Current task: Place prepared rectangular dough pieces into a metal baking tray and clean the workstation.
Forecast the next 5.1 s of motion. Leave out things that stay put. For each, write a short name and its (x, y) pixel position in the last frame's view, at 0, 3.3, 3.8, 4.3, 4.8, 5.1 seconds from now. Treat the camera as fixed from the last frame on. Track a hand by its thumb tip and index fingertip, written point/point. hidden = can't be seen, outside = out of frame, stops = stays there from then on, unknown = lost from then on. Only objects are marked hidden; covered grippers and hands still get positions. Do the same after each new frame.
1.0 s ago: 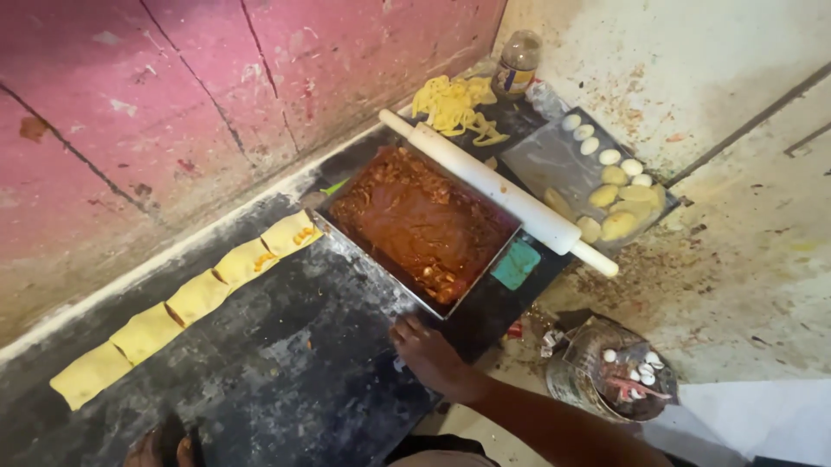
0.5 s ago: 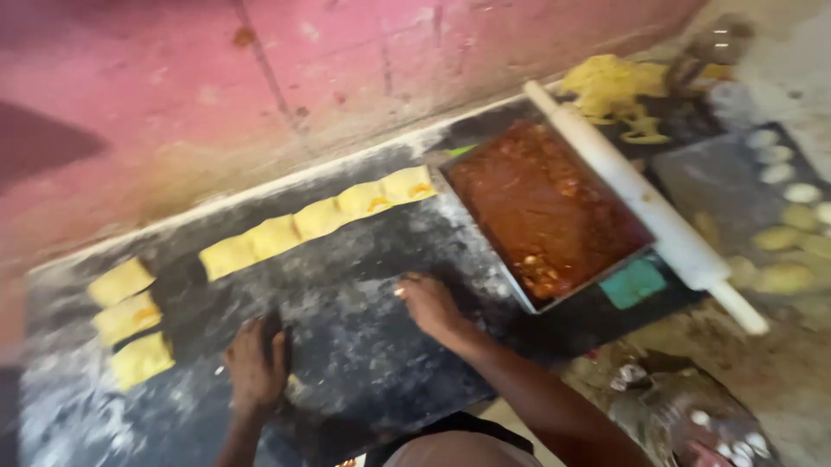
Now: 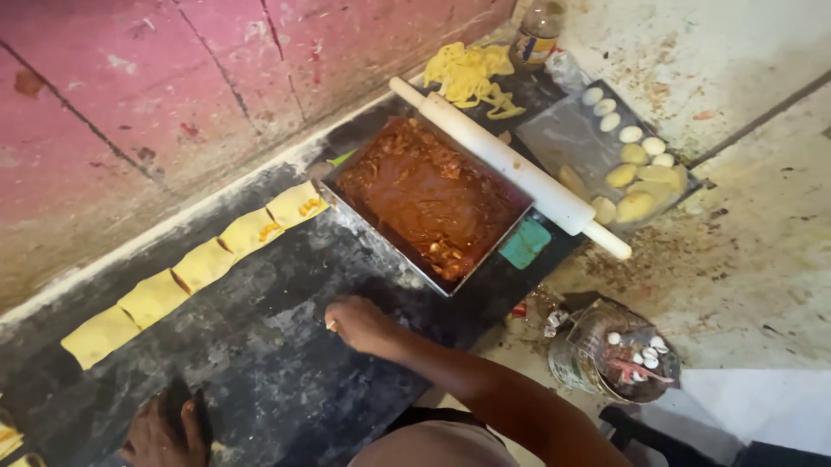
left hand: (192, 403)/(165, 399) outside outside outside outside outside

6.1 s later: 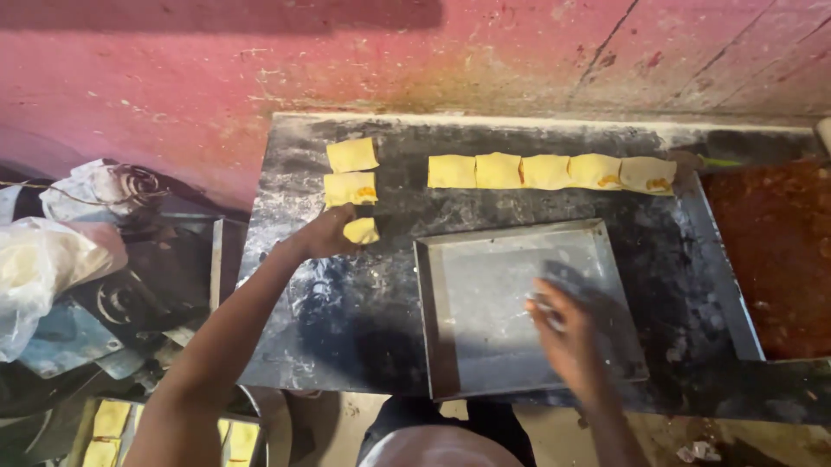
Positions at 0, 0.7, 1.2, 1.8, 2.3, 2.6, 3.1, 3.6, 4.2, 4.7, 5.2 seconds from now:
metal baking tray: (526, 309) (526, 309) (526, 309) (526, 309) (526, 309) (526, 309) (526, 309) (511, 267) (514, 258) stops
filled yellow dough piece: (360, 231) (475, 278) (507, 267) (507, 267) (507, 267) (480, 272) (484, 266) (454, 220) stops
filled yellow dough piece: (351, 188) (351, 188) (351, 188) (351, 188) (351, 188) (351, 188) (351, 188) (351, 188) (346, 205) (456, 243) (469, 280)
filled yellow dough piece: (545, 173) (545, 173) (541, 177) (548, 273) (491, 313) (493, 312) (473, 262) stops
left hand: (361, 251)/(361, 217) (472, 286)/(468, 253) (539, 193)/(533, 162) (536, 283)/(535, 248) (471, 327)/(468, 285) (456, 270)/(455, 243) (475, 282)/(485, 246) (417, 239)/(410, 238) (348, 216)/(340, 184) (470, 255)/(466, 230) (484, 248)/(489, 251)
right hand: (529, 308)/(535, 283) (480, 278)/(484, 255) (604, 314)/(605, 292) (523, 247)/(524, 245) (485, 293)/(490, 291) (484, 302)/(486, 287) (538, 362)/(534, 327) (560, 342)/(555, 334) (548, 315)/(553, 294) (480, 229)/(468, 231) (500, 263)/(506, 247)

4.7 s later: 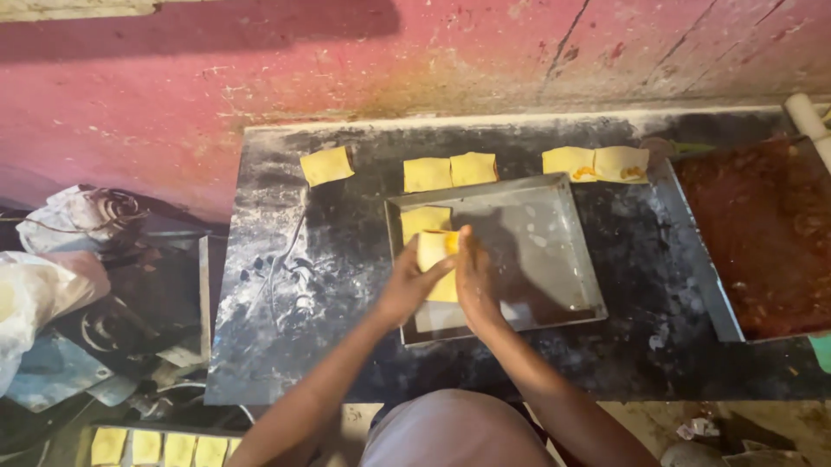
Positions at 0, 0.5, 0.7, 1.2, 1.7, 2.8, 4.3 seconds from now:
filled yellow dough piece: (439, 250) (458, 285) (450, 301) (441, 304) stops
filled yellow dough piece: (326, 165) (326, 165) (326, 165) (326, 165) (326, 165) (458, 228) (483, 211)
filled yellow dough piece: (441, 288) (441, 288) (441, 288) (448, 272) (436, 268) (438, 256) (438, 256)
left hand: (454, 261)/(449, 235) (469, 251)/(476, 253) (468, 265)/(459, 265) (437, 226)/(431, 209) (428, 225)/(429, 203) (472, 232)/(462, 214) (624, 175)/(641, 132)
right hand: (461, 234)/(451, 236) (485, 265)/(491, 248) (462, 306)/(467, 267) (452, 271)/(464, 234) (438, 277)/(447, 245) (481, 215)/(470, 229) (667, 305)/(657, 289)

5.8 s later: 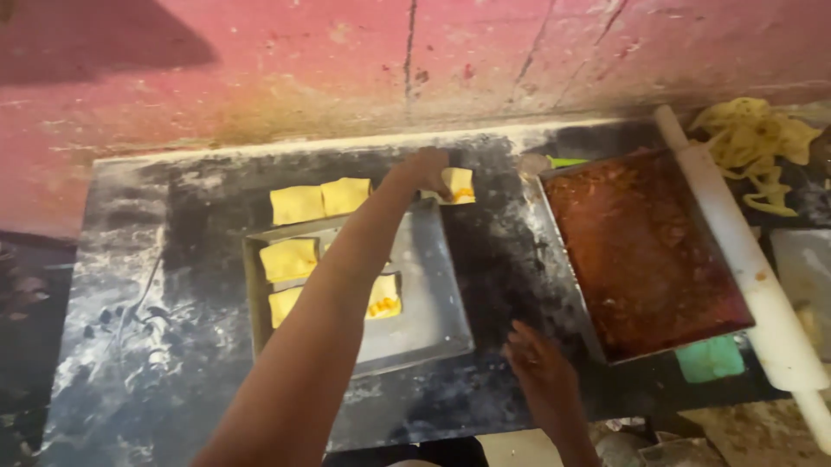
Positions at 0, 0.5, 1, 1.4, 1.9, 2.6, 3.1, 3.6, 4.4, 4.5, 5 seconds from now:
filled yellow dough piece: (288, 259) (288, 259) (281, 270) (273, 267) (273, 267) (273, 267) (281, 261) (291, 267) (279, 263) stops
filled yellow dough piece: (347, 196) (347, 196) (347, 196) (354, 208) (345, 192) (393, 258) (394, 232) stops
filled yellow dough piece: (449, 185) (406, 273) (363, 346) (366, 346) stops
left hand: (445, 202)/(440, 175) (399, 289)/(403, 257) (315, 265)/(312, 255) (355, 206)/(354, 174) (352, 200)/(353, 172) (395, 273)/(392, 228) (306, 268)/(301, 249) (298, 280)/(296, 246) (300, 320)/(308, 277) (304, 330)/(299, 293) (297, 321)/(302, 295)
right hand: (507, 352)/(514, 325) (411, 289)/(412, 257) (381, 346)/(385, 310) (399, 326)/(413, 297) (415, 286)/(428, 260) (406, 250)/(409, 242) (371, 235)/(367, 221) (345, 274)/(338, 241) (354, 321)/(341, 289) (359, 323)/(347, 292) (345, 348)/(341, 329)

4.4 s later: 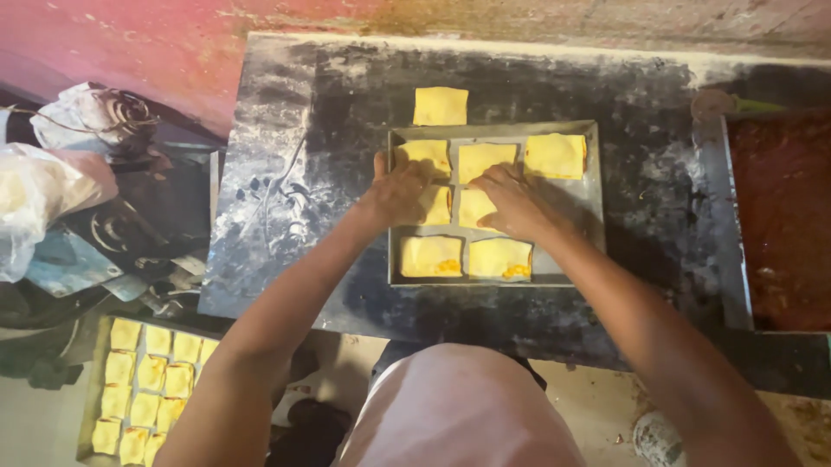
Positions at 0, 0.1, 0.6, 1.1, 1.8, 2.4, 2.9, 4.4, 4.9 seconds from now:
metal baking tray: (495, 205) (495, 205) (495, 205) (495, 205) (495, 205) (488, 195) (525, 204) outside (769, 153)
filled yellow dough piece: (440, 106) (440, 106) (440, 106) (437, 98) (542, 199) (577, 202) stops
filled yellow dough piece: (500, 258) (500, 258) (483, 263) (488, 255) stops
green plastic dough scraper: outside outside outside outside outside outside outside (807, 322) (709, 313)
left hand: (420, 218)/(436, 176) (425, 228)/(427, 190) (421, 218)/(428, 193) (431, 119)/(430, 96) (553, 202)/(560, 179) (393, 184)/(361, 153) (417, 209)/(419, 196) (733, 207)/(702, 197) (486, 214)/(480, 185)
right hand: (479, 231)/(472, 196) (486, 233)/(480, 199) (470, 255)/(469, 235) (523, 246)/(531, 230) (554, 168)/(564, 172) (590, 214)/(614, 197) (653, 265)/(648, 258) (810, 333)/(814, 328) (706, 305)/(714, 301)

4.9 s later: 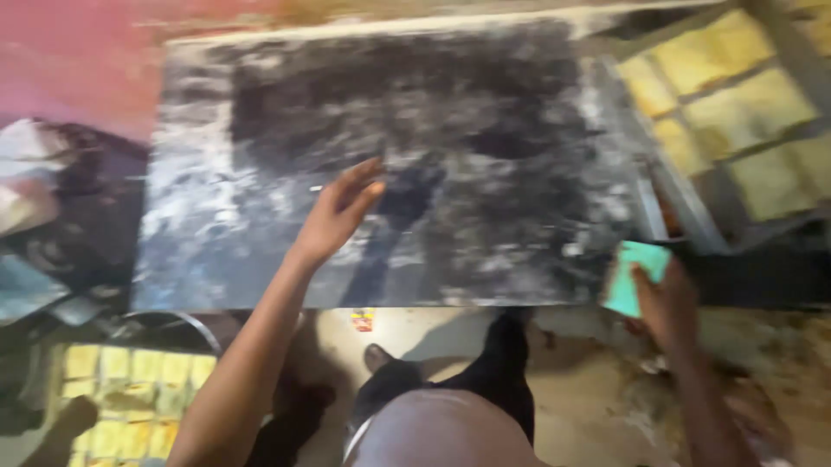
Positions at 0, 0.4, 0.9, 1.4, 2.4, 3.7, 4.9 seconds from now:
green plastic dough scraper: (636, 279) (502, 261) (109, 227) (373, 255) (400, 214) (188, 134) hidden
left hand: (376, 191)/(377, 167) (119, 275)/(127, 262) (25, 245)/(23, 231) outside (155, 236)/(128, 209) (174, 229)/(150, 204) (173, 222)/(151, 196)
right hand: (631, 271)/(642, 267) (481, 254)/(506, 243) (118, 241)/(125, 220) (328, 242)/(340, 237) (385, 208)/(413, 213) (192, 141)/(203, 120) (165, 119)/(166, 111)

